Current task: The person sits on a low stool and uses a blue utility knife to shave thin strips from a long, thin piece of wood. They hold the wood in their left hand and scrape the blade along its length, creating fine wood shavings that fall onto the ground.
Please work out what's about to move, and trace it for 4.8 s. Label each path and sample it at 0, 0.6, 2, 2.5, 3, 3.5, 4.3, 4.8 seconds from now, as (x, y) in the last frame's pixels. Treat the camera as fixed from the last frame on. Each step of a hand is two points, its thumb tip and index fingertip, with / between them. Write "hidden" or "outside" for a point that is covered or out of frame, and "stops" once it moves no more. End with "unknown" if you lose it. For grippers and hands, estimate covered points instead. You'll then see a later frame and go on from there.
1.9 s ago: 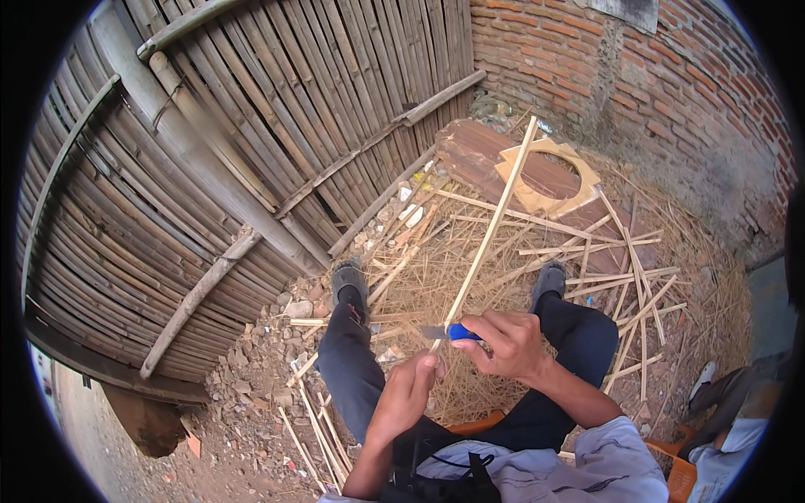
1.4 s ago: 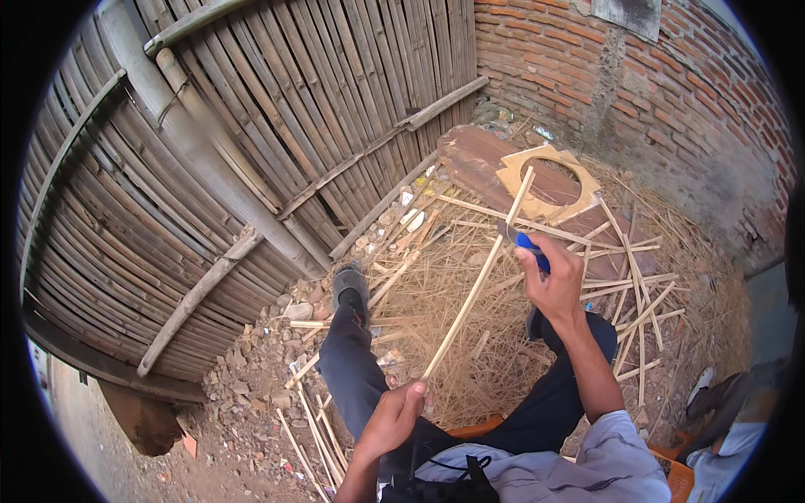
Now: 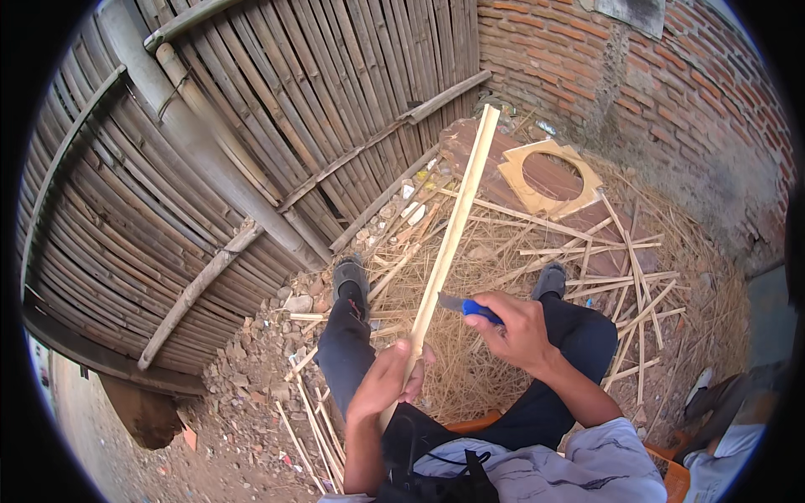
long pale bamboo strip: (440, 270) (475, 258) (480, 260) (466, 295) (325, 258) (137, 295) (461, 311) (515, 288)
blue utility knife: (474, 309) (457, 334) (463, 326) (590, 179) (561, 243) (531, 293) (586, 265) (608, 246)
left hand: (401, 337)/(430, 361) (433, 343)/(440, 362) (440, 345)/(437, 351) (410, 375)/(412, 388) (308, 336)/(324, 344) (115, 407)/(111, 361) (420, 340)/(422, 282) (427, 362)/(409, 328)
right hand: (467, 318)/(475, 301) (449, 347)/(459, 326) (456, 337)/(465, 319) (584, 173)/(586, 173) (549, 246)/(556, 239) (520, 300)/(525, 282) (577, 244)/(557, 238) (603, 217)/(588, 217)

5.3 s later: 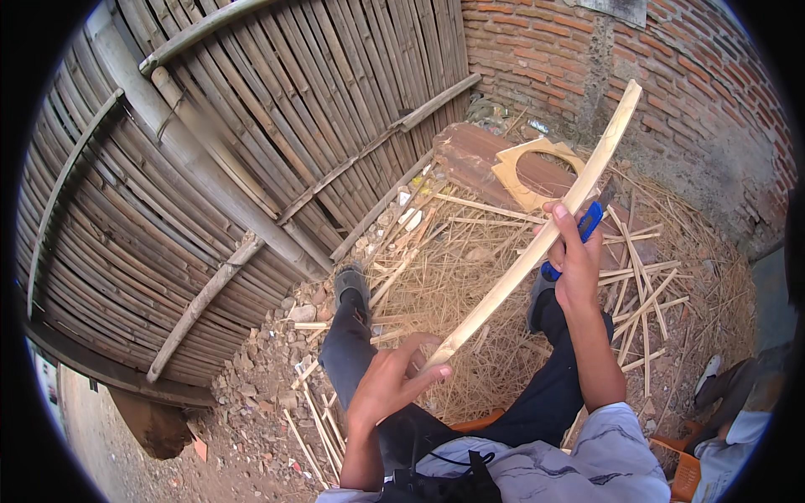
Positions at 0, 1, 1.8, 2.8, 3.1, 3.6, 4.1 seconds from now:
long pale bamboo strip: (535, 254) (492, 225) (484, 228) (488, 257) (483, 270) (421, 304) (471, 233)
blue utility knife: (584, 229) (475, 333) (462, 334) (534, 224) (537, 216) (574, 149) (466, 327)
left hand: (446, 366)/(437, 345) (450, 348)/(458, 335) (467, 345)/(457, 341) (440, 363)/(431, 382) (426, 370)/(414, 399) (397, 373)/(387, 380) (457, 347)/(440, 327)
right hand: (559, 206)/(544, 209) (463, 346)/(474, 323) (460, 345)/(464, 323) (527, 232)/(536, 218) (527, 222)/(536, 209) (563, 136)/(567, 143) (459, 336)/(465, 320)

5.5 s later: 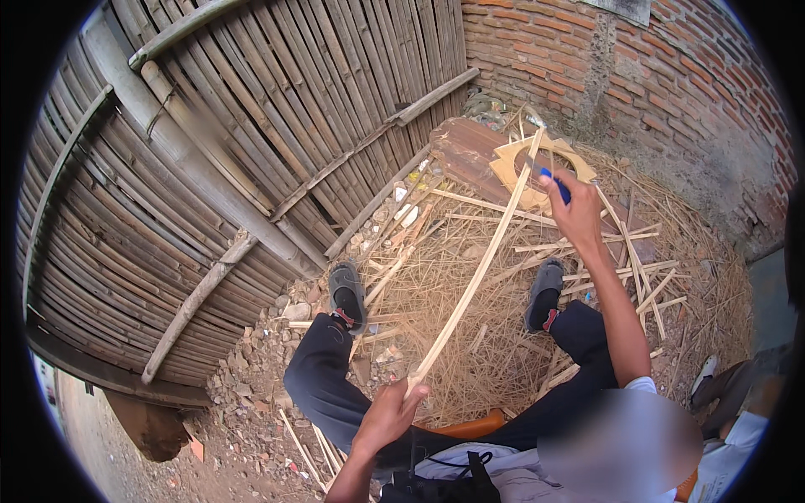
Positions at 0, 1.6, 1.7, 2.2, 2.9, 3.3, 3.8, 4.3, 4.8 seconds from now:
long pale bamboo strip: (475, 279) (408, 247) (412, 246) (413, 244) (449, 234) (475, 245) (493, 237) (489, 231) (489, 257)
blue utility knife: (551, 180) (439, 318) (441, 318) (440, 324) (459, 318) (499, 301) (472, 336) (471, 330) (565, 248)
left hand: (426, 382)/(409, 402) (432, 347)/(409, 343) (434, 348)/(409, 344) (433, 353)/(408, 349) (453, 349)/(442, 335) (458, 342)/(431, 334) (466, 341)/(445, 339) (457, 337)/(447, 336) (445, 363)/(434, 372)
right hand: (544, 178)/(550, 180) (619, 453)/(643, 428) outside unknown

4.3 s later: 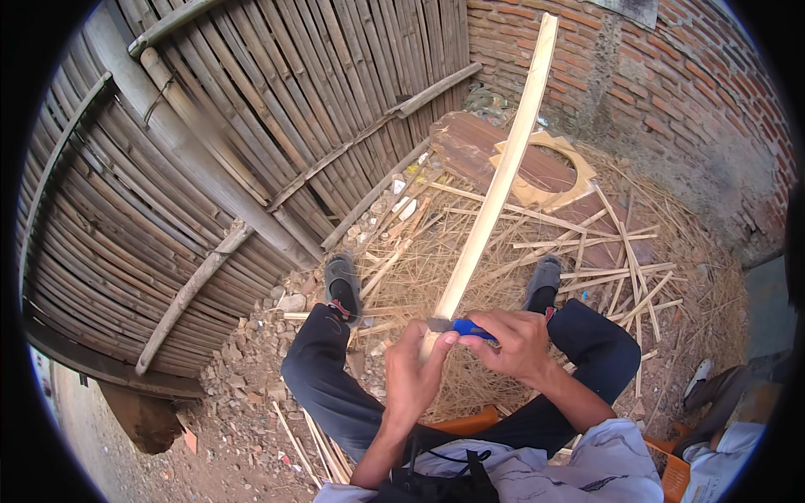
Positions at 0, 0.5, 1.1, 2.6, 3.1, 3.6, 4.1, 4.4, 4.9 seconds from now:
long pale bamboo strip: (484, 226) (484, 253) (467, 232) (467, 227) (469, 263) (422, 249) (461, 227) stops
blue utility knife: (465, 327) (561, 246) (470, 334) (463, 319) (548, 214) (512, 256) (451, 340) stops
left hand: (451, 333)/(441, 332) (438, 360)/(428, 369) (445, 339)/(430, 341) (427, 340)/(408, 350) (419, 369)/(406, 376) (402, 357)/(403, 359) (440, 353)/(435, 350) (443, 351)/(437, 348) (441, 347)/(429, 346)
right hand: (458, 341)/(470, 318) (546, 250)/(550, 243) (460, 346)/(468, 326) (459, 326)/(472, 306) (537, 219)/(543, 211) (509, 262)/(517, 251) (444, 354)/(453, 336) (442, 353)/(451, 339) (443, 349)/(455, 332)

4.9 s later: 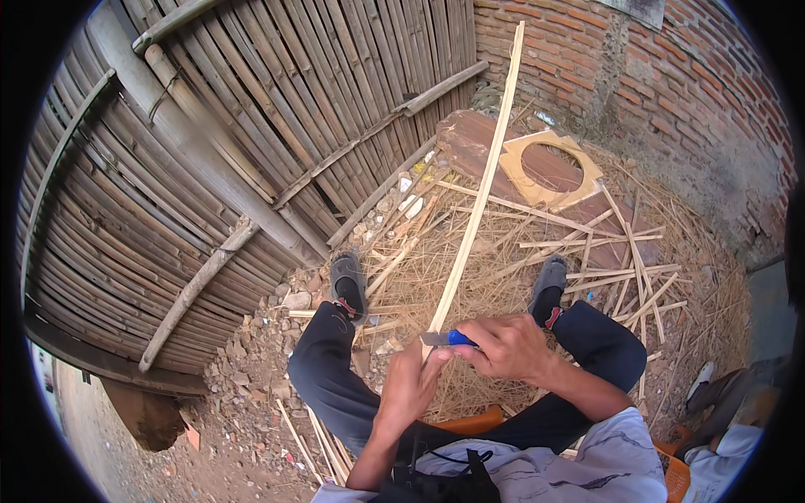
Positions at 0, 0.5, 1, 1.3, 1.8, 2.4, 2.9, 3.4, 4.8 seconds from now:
long pale bamboo strip: (473, 226) (486, 254) (477, 232) (485, 232) (488, 238) (463, 267) (412, 290) (478, 243) (444, 286)
blue utility knife: (458, 338) (540, 235) (461, 352) (462, 342) (491, 298) (521, 212) (550, 199) (464, 326) (563, 159)
left hand: (450, 347)/(438, 345) (440, 372)/(428, 379) (461, 364)/(437, 346) (465, 360)/(442, 342) (445, 354)/(433, 356) (414, 374)/(405, 390) (381, 379)/(370, 389) (446, 350)/(428, 346) (393, 390)/(390, 401)
right hand: (452, 349)/(464, 332) (526, 243)/(537, 239) (458, 361)/(467, 344) (460, 354)/(468, 338) (478, 312)/(493, 297) (511, 214)/(518, 211) (541, 196)/(555, 196) (456, 339)/(467, 325) (552, 163)/(557, 156)

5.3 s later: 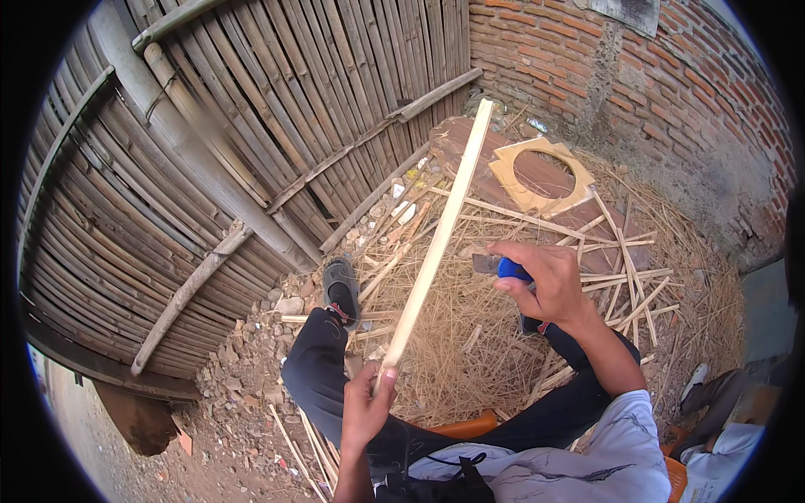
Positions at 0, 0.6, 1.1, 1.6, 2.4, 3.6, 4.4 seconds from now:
long pale bamboo strip: (431, 262) (454, 230) (476, 228) (484, 230) (468, 273) (474, 238) (457, 262)
blue utility knife: (508, 268) (470, 324) (453, 334) (457, 324) (542, 183) (449, 332) (496, 234)
left hand: (390, 370)/(393, 381) (397, 353)/(417, 361) (413, 351)/(432, 361) (415, 354)/(426, 365) (395, 387)/(410, 391) (414, 365)/(419, 382) (390, 383)/(395, 404)
right hand: (490, 282)/(493, 247) (460, 337)/(473, 313) (445, 352)/(459, 328) (448, 339)/(463, 320) (537, 181)/(541, 185) (440, 346)/(453, 327) (485, 236)/(493, 230)

